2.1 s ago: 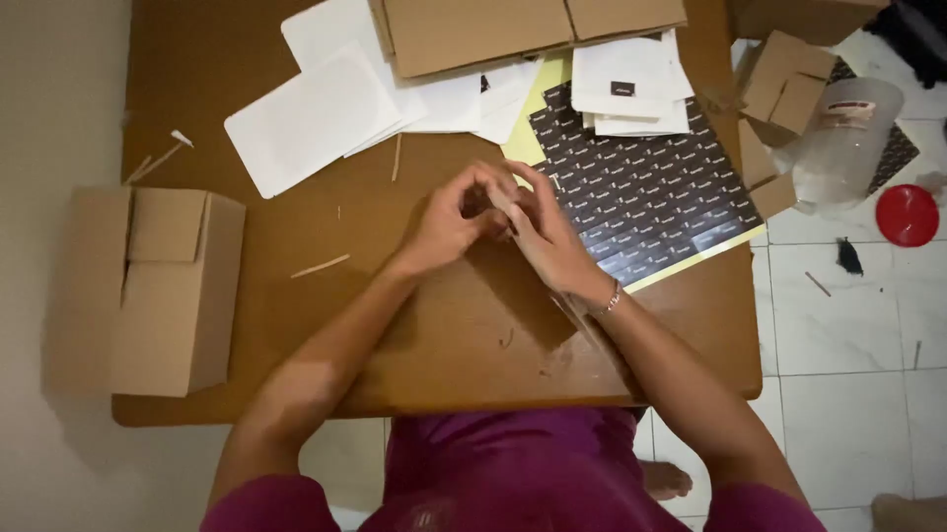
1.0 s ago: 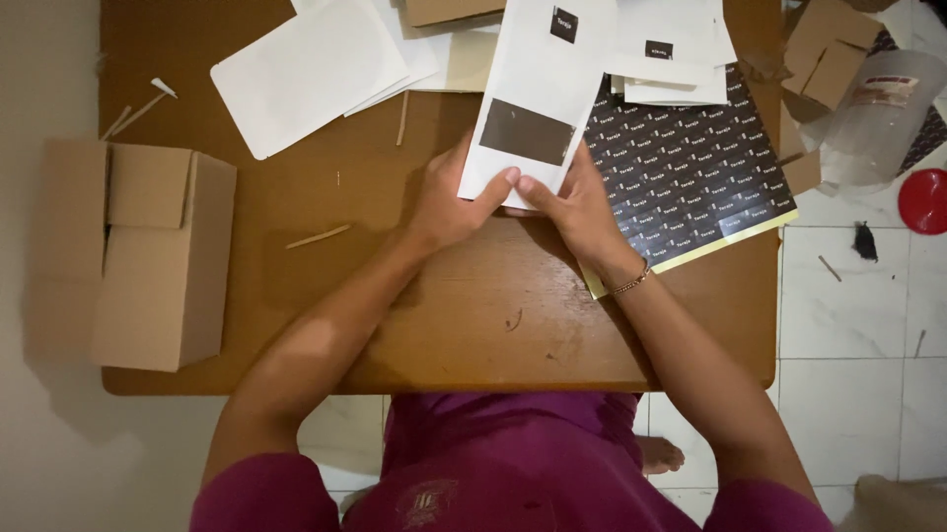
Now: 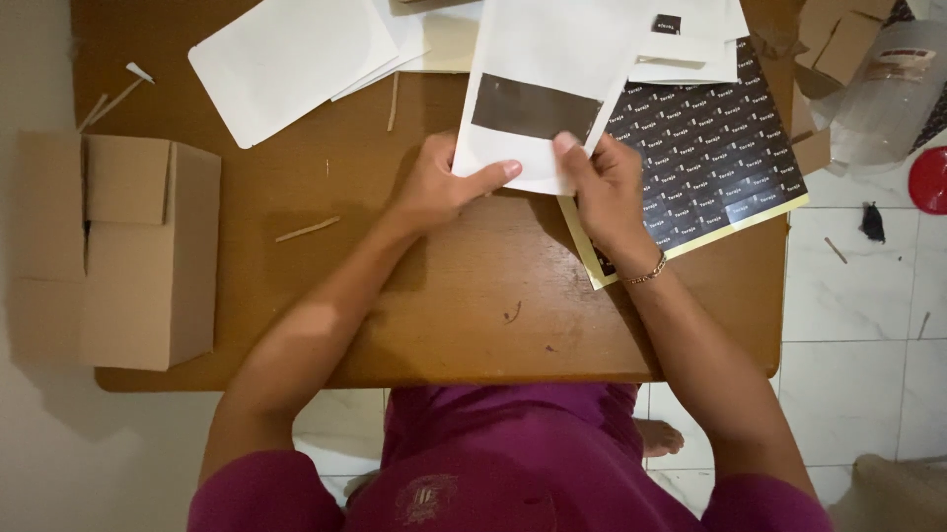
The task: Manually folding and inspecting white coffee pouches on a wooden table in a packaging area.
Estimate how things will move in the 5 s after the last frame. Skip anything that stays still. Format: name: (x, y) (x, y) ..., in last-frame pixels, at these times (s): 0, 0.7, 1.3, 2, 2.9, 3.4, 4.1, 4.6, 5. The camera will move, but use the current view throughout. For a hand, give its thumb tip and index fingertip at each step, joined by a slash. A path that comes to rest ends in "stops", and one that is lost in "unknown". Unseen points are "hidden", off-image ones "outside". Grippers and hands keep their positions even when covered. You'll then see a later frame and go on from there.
white coffee pouch with window and black label: (546, 62) (537, 94) (532, 104) (526, 107) (521, 116) (519, 121) (532, 131) (523, 116) (521, 117)
left hand: (519, 167)/(495, 175) (505, 170)/(495, 184) (502, 167)/(496, 176) (510, 166)/(500, 161) (513, 164)/(506, 126) (486, 118)/(462, 157) (509, 142)/(512, 132) (519, 160)/(516, 126) (495, 129)/(502, 125)
right hand: (571, 142)/(564, 161) (529, 173)/(537, 169) (509, 181)/(533, 152) (583, 129)/(568, 183) (546, 146)/(565, 199) (523, 164)/(539, 128) (559, 126)/(544, 138) (513, 163)/(557, 99) (561, 130)/(544, 111)

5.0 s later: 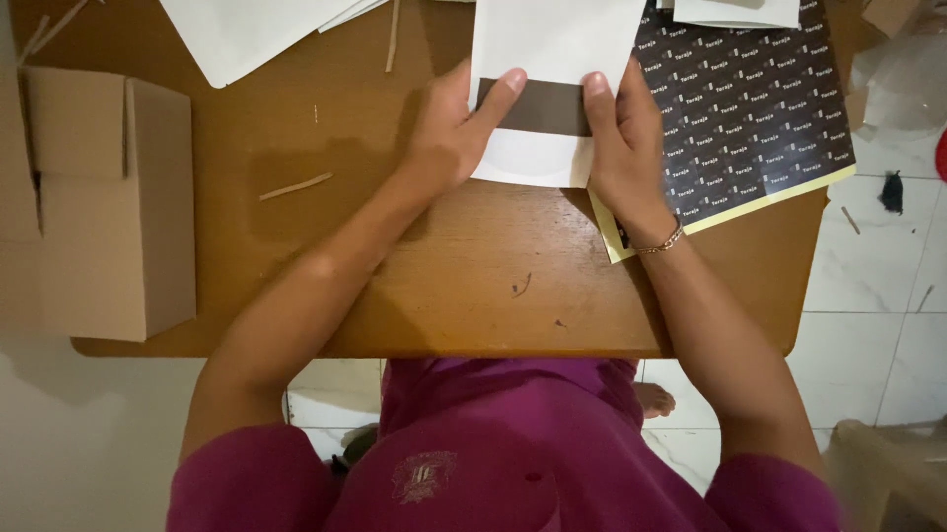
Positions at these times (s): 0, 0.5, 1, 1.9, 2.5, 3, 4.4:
white coffee pouch with window and black label: (547, 59) (567, 72) (552, 64) (562, 71) (546, 66) (545, 63) (551, 54)
left hand: (516, 74)/(522, 68) (535, 104)/(539, 145) (532, 83)/(535, 86) (520, 88)/(490, 140) (494, 54)/(455, 112) (528, 78)/(527, 60) (540, 99)/(539, 96)
right hand: (597, 78)/(576, 53) (539, 103)/(615, 41) (552, 106)/(594, 43) (527, 117)/(615, 44) (528, 127)/(596, 43) (601, 78)/(580, 49) (606, 73)/(579, 66)

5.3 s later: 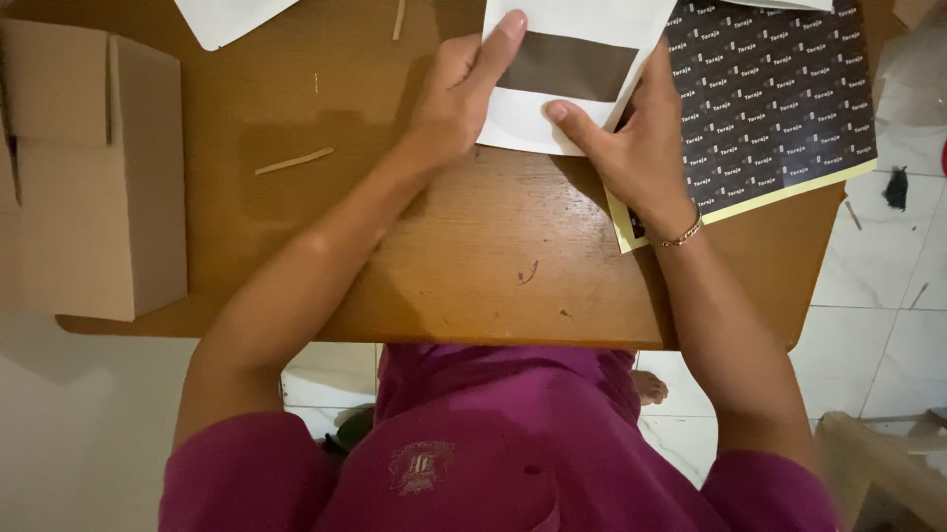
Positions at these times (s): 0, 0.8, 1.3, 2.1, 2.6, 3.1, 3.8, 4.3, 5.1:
white coffee pouch with window and black label: (571, 30) (567, 34) (567, 35) (571, 35) (588, 35) (587, 44) (554, 109) (558, 157) (556, 162)
left hand: (520, 19)/(466, 77) (553, 72)/(545, 79) (553, 81)/(545, 71) (531, 35)/(478, 81) (536, 38)/(482, 92) (558, 70)/(563, 30) (522, 22)/(532, 24) (552, 59)/(539, 72) (552, 74)/(529, 86)
right hand: (552, 101)/(611, 28) (623, 54)/(602, 77) (619, 56)/(604, 82) (597, 65)/(599, 51) (558, 96)/(641, 12) (654, 47)/(626, 34) (598, 74)/(597, 103) (602, 73)/(602, 84) (593, 74)/(597, 83)

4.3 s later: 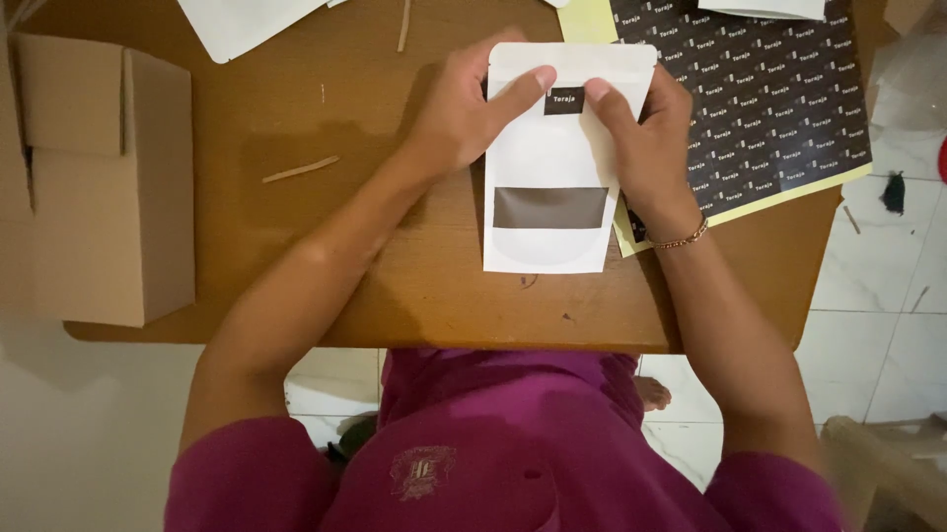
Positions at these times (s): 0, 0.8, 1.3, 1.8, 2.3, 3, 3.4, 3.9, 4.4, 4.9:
white coffee pouch with window and black label: (556, 164) (554, 168) (554, 166) (554, 167) (554, 169) (552, 169) (556, 172) (552, 170) (562, 133) (553, 158)
left hand: (549, 69)/(537, 82) (549, 83)/(527, 95) (548, 81)/(520, 85) (533, 80)/(513, 87) (538, 80)/(518, 75) (544, 81)/(520, 83) (558, 82)/(545, 91) (554, 82)/(538, 91) (525, 31)/(517, 62) (544, 60)/(531, 71)
right hand: (598, 82)/(599, 92) (590, 83)/(594, 92) (593, 82)/(601, 79) (592, 82)/(597, 83) (616, 88)/(608, 91) (622, 85)/(614, 84) (577, 99)/(575, 95) (587, 90)/(592, 83) (646, 54)/(647, 73) (618, 74)/(615, 76)

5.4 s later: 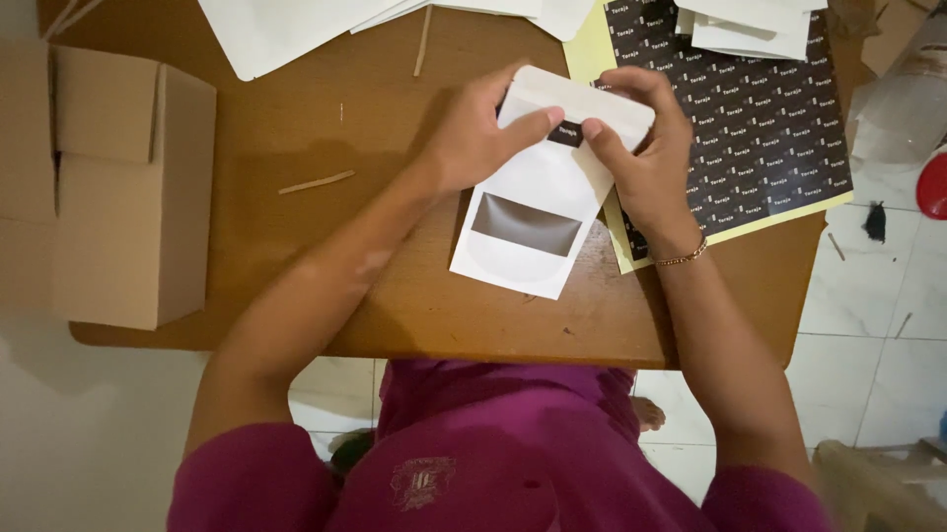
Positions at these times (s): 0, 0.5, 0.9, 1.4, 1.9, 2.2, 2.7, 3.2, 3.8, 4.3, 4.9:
white coffee pouch with window and black label: (542, 186) (544, 185) (545, 206) (549, 183) (532, 138) (532, 172) (535, 183) (557, 214) (562, 197) (524, 206) (528, 200)
left hand: (557, 112)/(546, 106) (556, 116)/(554, 101) (560, 134)/(533, 136) (553, 107)/(526, 106) (519, 42)/outside (542, 72)/(535, 17) (549, 105)/(559, 49) (554, 141)/(572, 107) (538, 118)/(570, 76) (553, 138)/(575, 86) (545, 121)/(571, 72)
right hand: (588, 117)/(606, 81) (599, 114)/(624, 66) (571, 136)/(587, 90) (613, 121)/(638, 52) (616, 102)/(604, 100) (654, 95)/(606, 96) (599, 112)/(601, 124) (571, 131)/(582, 116) (602, 107)/(616, 87) (563, 139)/(576, 105) (572, 129)/(582, 103)

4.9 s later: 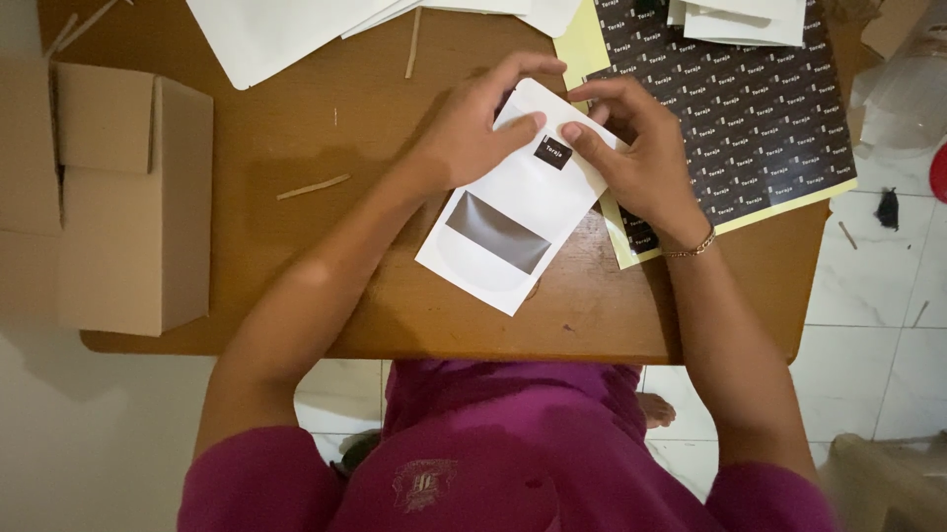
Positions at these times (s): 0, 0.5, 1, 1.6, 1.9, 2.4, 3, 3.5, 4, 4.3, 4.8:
white coffee pouch with window and black label: (521, 198) (523, 196) (524, 204) (518, 195) (517, 194) (511, 189) (524, 194) (520, 228) (521, 226) (527, 228) (517, 201)
left hand: (535, 118)/(559, 68) (527, 113)/(553, 49) (530, 116)/(559, 58) (507, 109)/(548, 36) (537, 120)/(559, 57) (528, 117)/(548, 43) (507, 75)/(531, 26) (552, 122)/(571, 72) (554, 140)/(573, 70) (553, 148)/(578, 74) (541, 116)/(559, 46)
right hand: (563, 125)/(572, 98) (567, 122)/(574, 98) (569, 127)/(570, 99) (565, 133)/(567, 97) (564, 132)/(567, 94) (569, 129)/(570, 96) (569, 127)/(571, 94) (549, 155)/(553, 111) (551, 145)/(555, 106) (554, 142)/(562, 106) (559, 132)/(566, 89)

